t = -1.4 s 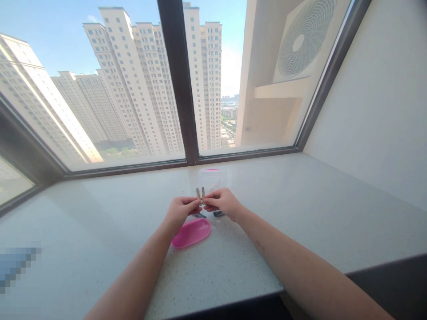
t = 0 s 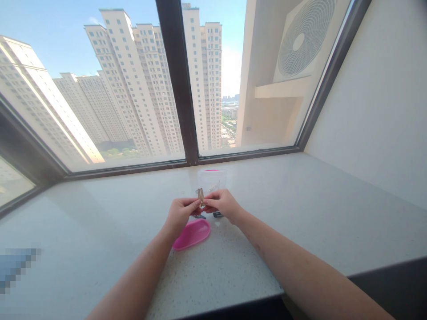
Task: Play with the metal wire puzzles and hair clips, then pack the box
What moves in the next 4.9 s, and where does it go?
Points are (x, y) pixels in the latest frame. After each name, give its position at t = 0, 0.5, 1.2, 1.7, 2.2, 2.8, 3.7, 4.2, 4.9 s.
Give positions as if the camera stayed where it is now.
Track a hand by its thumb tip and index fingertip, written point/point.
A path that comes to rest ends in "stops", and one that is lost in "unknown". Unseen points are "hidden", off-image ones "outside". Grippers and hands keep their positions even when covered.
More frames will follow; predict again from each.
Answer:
left hand: (202, 201)/(204, 200) (202, 203)/(205, 202) (202, 201)/(200, 204) (200, 203)/(198, 203) (202, 204)/(198, 205) (202, 204)/(197, 205) (202, 204)/(199, 202) (202, 202)/(197, 201) (202, 203)/(200, 198)

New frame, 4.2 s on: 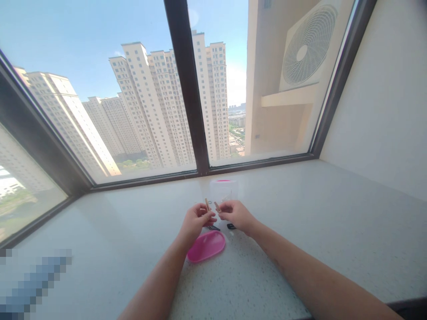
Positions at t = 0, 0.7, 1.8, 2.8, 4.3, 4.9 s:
left hand: (215, 213)/(211, 212) (216, 214)/(213, 209) (217, 216)/(216, 208) (216, 212)/(216, 207) (218, 217)/(221, 216) (218, 217)/(221, 216)
right hand: (218, 216)/(215, 212) (217, 217)/(216, 214) (216, 217)/(217, 215) (217, 215)/(220, 220) (216, 218)/(219, 221) (215, 218)/(218, 223)

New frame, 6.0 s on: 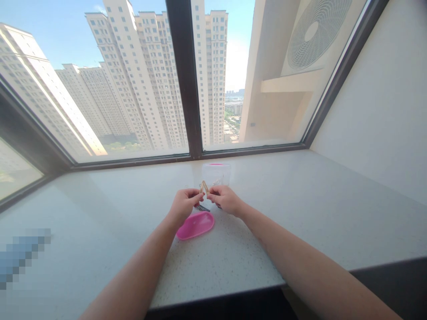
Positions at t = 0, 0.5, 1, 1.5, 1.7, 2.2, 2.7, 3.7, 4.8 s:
right hand: (207, 196)/(210, 200) (208, 197)/(210, 201) (210, 191)/(212, 195) (215, 183)/(217, 189) (214, 184)/(216, 189) (207, 197)/(209, 204) (206, 197)/(210, 201) (206, 194)/(209, 198) (203, 194)/(206, 201)

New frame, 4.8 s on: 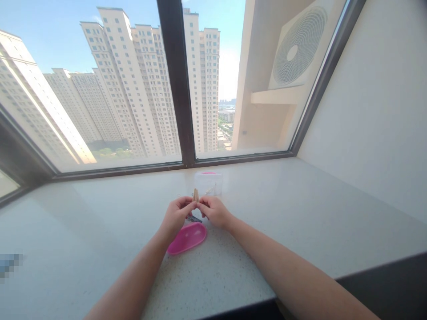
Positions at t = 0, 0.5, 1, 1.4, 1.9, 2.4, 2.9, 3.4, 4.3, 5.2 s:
beige hair clip: (195, 196) (196, 196) (197, 199) (198, 202) (200, 202) (221, 183) (220, 184) hidden hidden hidden
beige hair clip: (197, 196) (198, 197) (199, 199) (199, 202) (201, 202) (222, 183) (221, 184) hidden hidden hidden
black hair clip: (195, 219) (195, 219) (195, 219) (195, 219) (195, 219) (195, 219) (195, 219) (195, 219) (193, 216) (185, 200)
black hair clip: (217, 217) (217, 217) (217, 217) (217, 217) (217, 217) (217, 217) (217, 217) (217, 217) (213, 216) (204, 198)
left hand: (197, 202)/(197, 205) (198, 202)/(198, 205) (200, 205)/(200, 209) (200, 206)/(200, 208) (197, 204)/(198, 201) (194, 202)/(196, 202) (194, 202)/(196, 202) (193, 202)/(195, 201) (188, 217)/(190, 216) (191, 204)/(187, 204)
right hand: (196, 205)/(198, 211) (195, 208)/(197, 213) (196, 212)/(201, 216) (199, 202)/(199, 206) (205, 200)/(206, 200) (226, 183)/(228, 181) (225, 182)/(227, 181) (223, 184)/(222, 179) (215, 217)/(215, 215) (204, 208)/(202, 191)

